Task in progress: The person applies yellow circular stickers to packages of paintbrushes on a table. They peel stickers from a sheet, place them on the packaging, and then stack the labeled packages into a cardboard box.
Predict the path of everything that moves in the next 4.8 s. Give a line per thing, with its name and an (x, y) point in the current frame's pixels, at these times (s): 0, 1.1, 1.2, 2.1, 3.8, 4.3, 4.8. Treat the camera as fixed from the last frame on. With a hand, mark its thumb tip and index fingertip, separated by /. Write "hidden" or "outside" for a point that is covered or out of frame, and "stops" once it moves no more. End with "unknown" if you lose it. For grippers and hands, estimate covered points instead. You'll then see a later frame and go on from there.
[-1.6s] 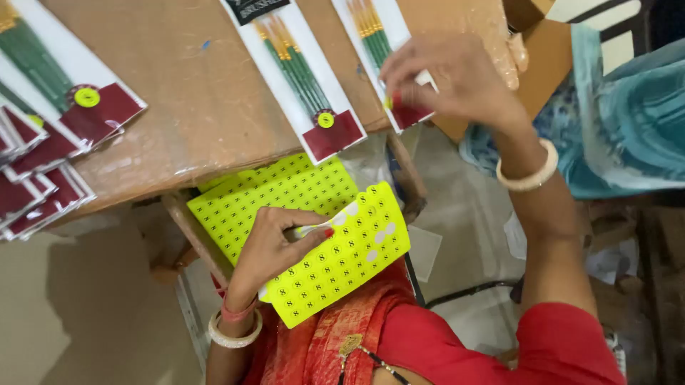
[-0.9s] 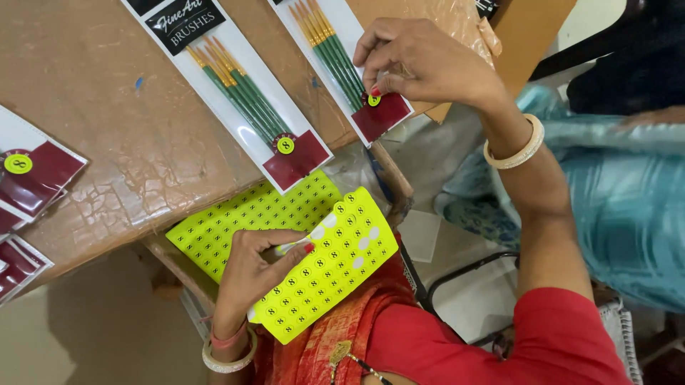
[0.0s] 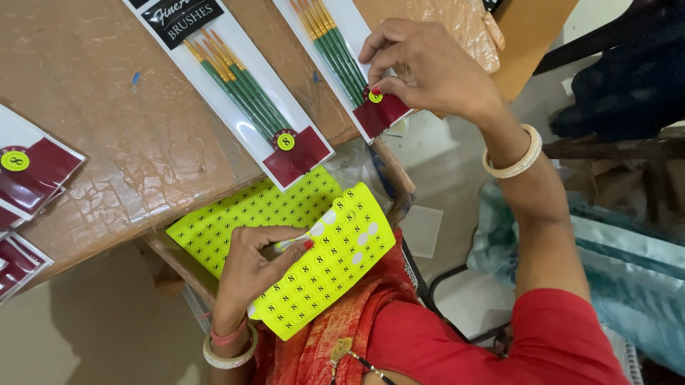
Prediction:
yellow sticker sheet: (324, 262) (324, 266) (322, 267) (287, 266) hidden (277, 242) (311, 223)
paintbrush package: (342, 51) (324, 2) (323, 2) outside outside stops
paintbrush package: (233, 83) (233, 83) (233, 83) outside hidden hidden hidden
round yellow sticker: (376, 95) (374, 60) (361, 59) (80, 34) outside stops
left hand: (305, 245)/(306, 234) (301, 243)/(303, 235) (298, 246)/(301, 239) (252, 250)/(257, 241) unknown
right hand: (379, 91)/(374, 81) (347, 81)/outside (339, 77)/outside (26, 30)/outside unknown

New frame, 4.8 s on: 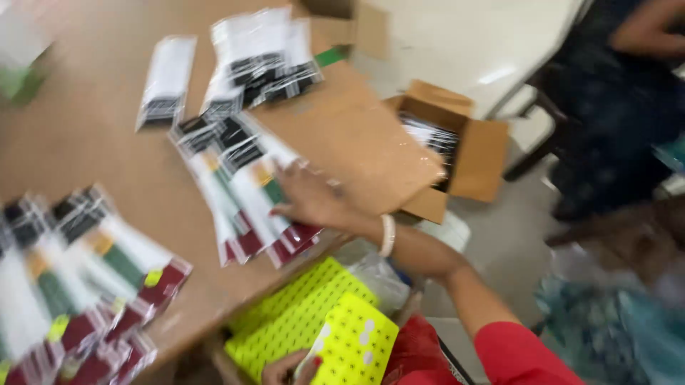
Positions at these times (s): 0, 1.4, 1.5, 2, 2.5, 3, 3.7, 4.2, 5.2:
yellow sticker sheet: (355, 344) (353, 356) (352, 357) (350, 364) (337, 370) (342, 370) (342, 373) (346, 355) (335, 367)
paintbrush package: (287, 171) (251, 193) (253, 200) (290, 169) (285, 182) stops
paintbrush package: (262, 192) (219, 230) (219, 230) (219, 230) (219, 230) (209, 235) (216, 158) (325, 95) (333, 157)
paintbrush package: (219, 187) (182, 203) stops
right hand: (273, 214)/(278, 158) (260, 227)/(251, 182) (265, 231)/(254, 192) (322, 189)/(319, 166) (271, 241)/(255, 210) (256, 301)/(184, 296) (225, 204)/(207, 190) (340, 127)/(334, 124) (220, 247)/(184, 250)

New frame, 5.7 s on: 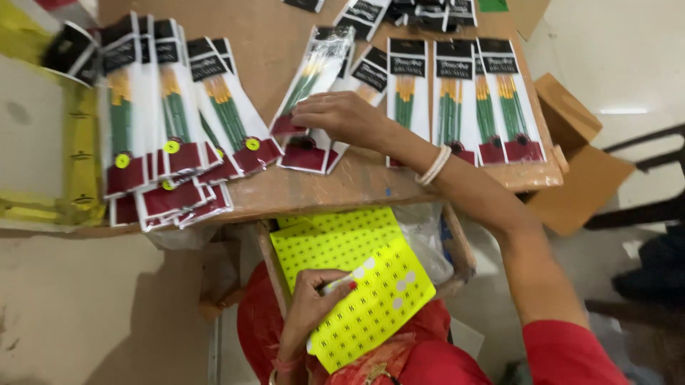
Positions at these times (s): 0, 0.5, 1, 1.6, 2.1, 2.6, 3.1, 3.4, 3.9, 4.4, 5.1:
yellow sticker sheet: (372, 303) (380, 296) (393, 308) (397, 308) (396, 303) (395, 294) (396, 295) (395, 296) (394, 295) (398, 301) (402, 314)
paintbrush package: (310, 83) (302, 117) stops
round yellow sticker: hidden hidden hidden (406, 265) (420, 146) (408, 154) (406, 155) (406, 156) (405, 156) (396, 150) (403, 149)
left hand: (353, 285)/(353, 280) (359, 279)/(358, 269) (397, 273)/(396, 265) (395, 274)/(395, 266) (392, 271)/(394, 267) (386, 266)/(390, 260) (386, 268)/(390, 262) (386, 268)/(388, 262) (383, 268)/(386, 263) (394, 270)/(392, 267) (399, 277)/(398, 270)
right hand: (319, 116)/(296, 118) (411, 257)/(392, 224) (417, 267)/(409, 246) (413, 266)/(414, 261) (426, 141)/(424, 135) (413, 152)/(413, 147) (411, 152)/(413, 146) (412, 153)/(413, 149) (412, 155)/(412, 149) (403, 151)/(415, 126) (420, 270)/(415, 260)

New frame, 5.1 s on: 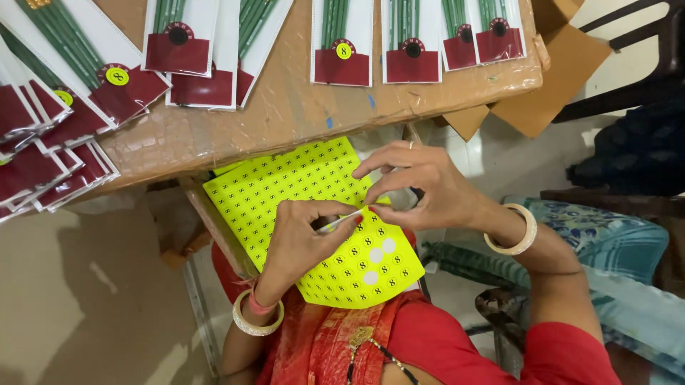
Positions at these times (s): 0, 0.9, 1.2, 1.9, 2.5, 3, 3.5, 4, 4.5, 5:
yellow sticker sheet: (361, 260) (357, 235) (358, 235) (356, 235) (354, 243) (364, 238) (353, 231) (375, 200) (360, 194) (364, 199)
round yellow sticker: (367, 209) (417, 38) (415, 42) (413, 43) (407, 45) (415, 51) stops
left hand: (355, 219)/(354, 210) (343, 201)/(341, 196) (343, 201)/(341, 196) (340, 202)/(339, 197) (340, 208)/(338, 200) (350, 202)/(348, 194) (347, 195)/(337, 174) (314, 197)/(264, 151) (304, 200)/(286, 172) (309, 200)/(302, 179)
right hand: (378, 209)/(371, 198) (415, 52)/(415, 43) (413, 54)/(414, 45) (412, 53)/(416, 46) (409, 51)/(428, 13) (374, 205)/(383, 183) (374, 198)/(392, 181) (421, 176)/(448, 161) (434, 175)/(458, 162) (430, 190)/(441, 167)

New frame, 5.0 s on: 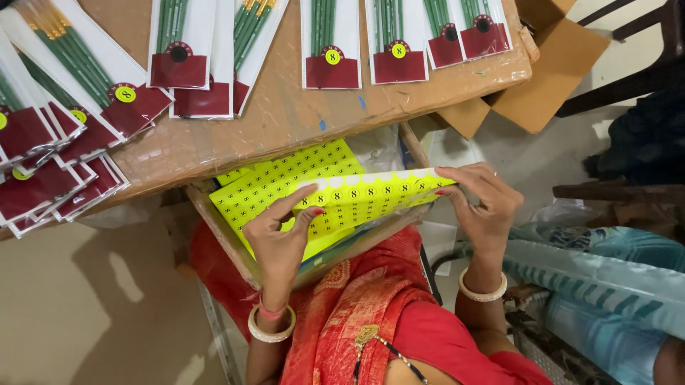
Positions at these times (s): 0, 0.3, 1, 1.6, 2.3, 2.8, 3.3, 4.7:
yellow sticker sheet: (369, 200) (373, 201) (403, 207) (413, 195) (398, 234) (390, 242) (401, 221) (416, 222)
left hand: (317, 205)/(308, 185) (322, 211)/(305, 183) (398, 248)/(379, 183) (381, 224)/(383, 186) (365, 232)/(371, 204) (371, 231)/(369, 214) (349, 229)/(348, 203) (351, 229)/(349, 211)
right hand: (433, 188)/(442, 164) (446, 181)/(456, 178) (445, 186)/(454, 182) (447, 184)/(453, 177) (439, 193)/(439, 190) (414, 214)/(415, 206) (443, 196)/(445, 190) (463, 195)/(470, 188)

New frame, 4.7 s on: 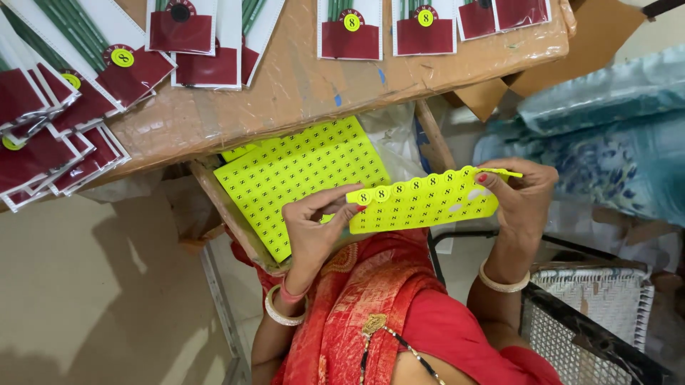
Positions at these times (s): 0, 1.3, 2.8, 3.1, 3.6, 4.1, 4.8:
yellow sticker sheet: (425, 200) (398, 221) (397, 214) (390, 215) stops
round yellow sticker: hidden (380, 201) (494, 33) (481, 11) (502, 8) (510, 7) outside
left hand: (356, 205)/(354, 187) (377, 208)/(383, 194) (366, 203)/(369, 197) (362, 207)/(364, 200) (356, 207)/(357, 203) (356, 204)/(357, 198) (356, 203)/(356, 196)
right hand: (476, 173)/(484, 166) (394, 204)/(394, 187) (514, 30)/(512, 15) (493, 2)/outside outside outside outside

